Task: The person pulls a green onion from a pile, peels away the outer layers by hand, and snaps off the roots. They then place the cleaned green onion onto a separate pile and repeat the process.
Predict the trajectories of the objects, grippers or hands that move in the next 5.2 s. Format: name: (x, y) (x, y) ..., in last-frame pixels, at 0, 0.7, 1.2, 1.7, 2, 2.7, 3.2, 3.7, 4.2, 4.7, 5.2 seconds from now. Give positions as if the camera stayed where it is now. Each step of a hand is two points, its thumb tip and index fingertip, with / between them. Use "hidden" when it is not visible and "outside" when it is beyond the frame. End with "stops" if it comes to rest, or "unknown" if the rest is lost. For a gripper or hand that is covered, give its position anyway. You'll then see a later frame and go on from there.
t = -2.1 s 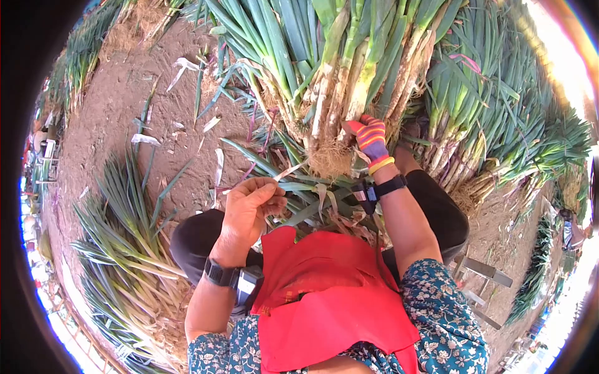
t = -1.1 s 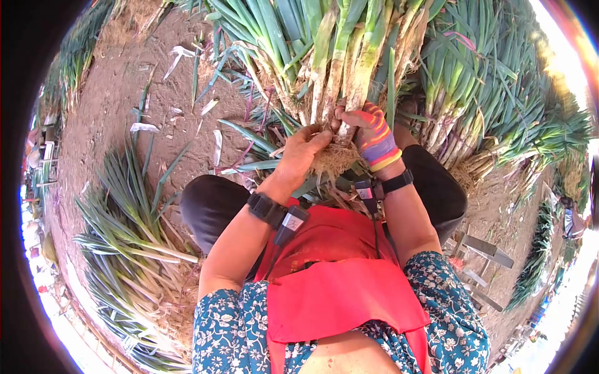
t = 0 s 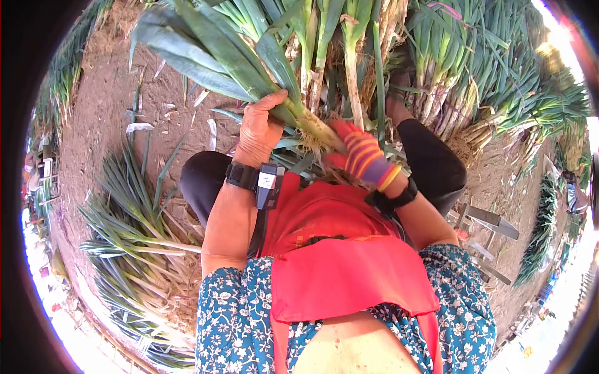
green onion: (276, 101) (239, 109) (223, 118) (231, 118) (228, 115) (229, 118) (229, 120) (223, 109) (200, 120) (193, 126) (209, 126)
left hand: (280, 91)/(282, 83) (236, 98)/(238, 88) (224, 105)/(225, 96) (236, 109)/(245, 96) (239, 109)/(248, 96) (237, 121)/(252, 119) (235, 116)/(250, 104) (235, 109)/(249, 97) (205, 110)/(220, 113) (195, 122)/(213, 111) (221, 118)/(236, 111)
right hand: (327, 159)/(336, 130) (307, 123)/(308, 111) (366, 156)/(364, 142) (288, 128)/(287, 97) (274, 153)/(241, 101) (239, 202)/(157, 146) (256, 105)/(242, 70) (261, 137)/(271, 115) (320, 161)/(318, 138) (286, 157)/(282, 128) (278, 178)/(281, 177)

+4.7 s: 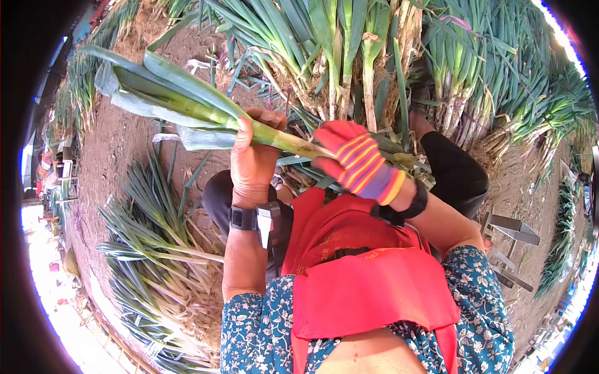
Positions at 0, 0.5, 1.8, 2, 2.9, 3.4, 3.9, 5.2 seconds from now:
green onion: (239, 124) (252, 128) (194, 144) (196, 143) (200, 145) (221, 118) (212, 122) (162, 258)
green onion: (368, 65) (368, 65) (368, 65) (368, 65) (368, 65) (368, 65) (368, 65) (381, 53)
left hand: (241, 120)/(258, 113) (265, 119)/(278, 116) (178, 136)/(199, 144) (176, 139)/(199, 146) (198, 131)/(207, 141) (239, 110)/(245, 114) (254, 119)/(252, 124) (159, 153)/(162, 146)
right hand: (325, 158)/(323, 131) (314, 182)/(317, 181) (318, 198)/(320, 175) (317, 190)/(314, 182) (395, 163)/(400, 160) (276, 165)/(267, 129) (318, 180)/(316, 159) (359, 100)/(356, 102)

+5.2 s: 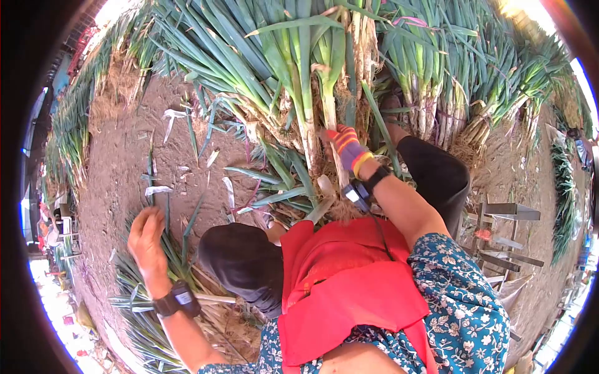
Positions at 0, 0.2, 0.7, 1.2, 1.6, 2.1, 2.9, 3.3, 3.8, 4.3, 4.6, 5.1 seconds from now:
green onion: (328, 89) (339, 115) (314, 126) (245, 145) (243, 212) (231, 216) (217, 230) (219, 217) (215, 219) (202, 246) (206, 251) (207, 279)
left hand: (151, 220)/(153, 212) (239, 163)/(243, 155) (292, 138)/(291, 127) (321, 210)/(318, 197) (246, 172)/(243, 156) (243, 179)/(239, 171) (212, 198)/(208, 181) (242, 199)/(246, 178) (247, 207)/(247, 190) (283, 208)/(287, 199) (271, 222)/(263, 200) (239, 222)/(235, 205)
right hand: (326, 131)/(324, 133) (323, 171)/(325, 168) (317, 214)/(314, 192) (313, 201)/(315, 152) (307, 223)/(302, 190) (267, 226)/(254, 202) (314, 214)/(311, 189) (306, 222)/(303, 206) (305, 223)/(301, 207) (309, 226)/(301, 208) (318, 203)/(312, 183) (268, 228)/(255, 207)

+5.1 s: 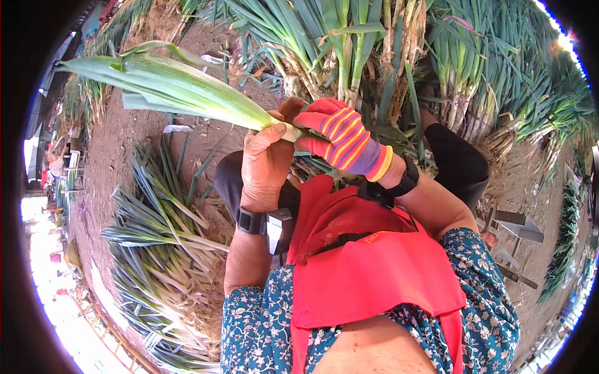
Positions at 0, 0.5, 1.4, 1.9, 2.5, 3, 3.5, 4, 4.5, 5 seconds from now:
green onion: (262, 122) (261, 122) (222, 126) (209, 130) (217, 133) (237, 124) (218, 131) (241, 126) (239, 132) (229, 138)
left hand: (280, 129)/(281, 112) (284, 128)/(279, 115) (222, 121)/(220, 116) (193, 122)/(199, 122) (199, 138)/(197, 130) (228, 124)/(228, 121) (207, 134)/(210, 130) (261, 129)/(247, 115) (249, 132)/(238, 123) (229, 144)/(220, 127)
right hand: (305, 147)/(300, 120) (318, 130)/(322, 122) (427, 122)/(434, 115) (369, 132)/(376, 121) (399, 121)/(399, 116) (319, 131)/(318, 116) (411, 137)/(418, 133) (314, 129)/(309, 98) (395, 77)/(382, 72) (380, 117)/(364, 96)

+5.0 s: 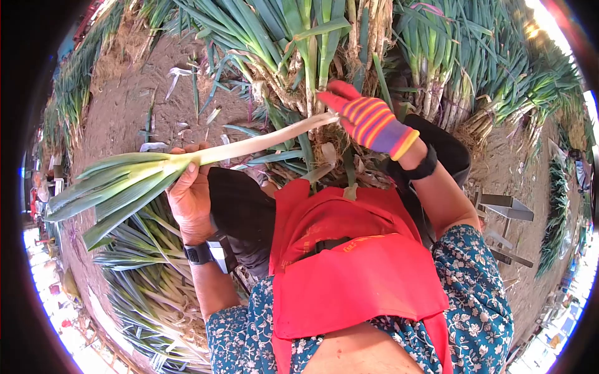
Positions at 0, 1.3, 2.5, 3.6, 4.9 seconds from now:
green onion: (192, 160) (186, 169) (192, 168) (168, 160) (138, 202)
left hand: (193, 166)/(182, 149) (176, 182)/(165, 162) (236, 158)/(233, 145) (232, 153)/(229, 147) (175, 167)/(172, 173)
right hand: (346, 117)/(327, 97) (367, 104)/(370, 78) (307, 138)/(313, 134) (306, 174)/(300, 165) (270, 155)/(265, 148)

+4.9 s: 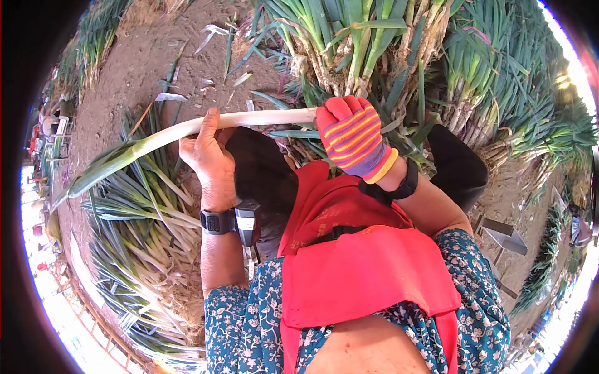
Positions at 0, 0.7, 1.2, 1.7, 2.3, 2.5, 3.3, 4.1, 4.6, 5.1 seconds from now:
green onion: (159, 139) (88, 182) (151, 203) stops
green onion: (369, 67) (369, 67) (373, 62) (394, 54) (327, 68) (308, 82) (278, 83) (275, 101) (262, 111) (290, 104)
left hand: (213, 110)/(206, 116) (108, 180)/(107, 180) (158, 146)/(159, 142) (337, 83)/(340, 83) (334, 81)/(329, 70) (319, 97)/(318, 90) (295, 96)/(293, 87) (290, 105)/(286, 100) (275, 112)/(267, 103) (312, 124)/(306, 100)
right hand: (325, 123)/(325, 114) (364, 135)/(366, 122) (354, 103)/(365, 96) (369, 84)/(372, 89) (356, 125)/(358, 99) (329, 113)/(335, 81) (375, 142)/(378, 115) (348, 137)/(353, 134) (401, 128)/(404, 129) (336, 102)/(336, 74)

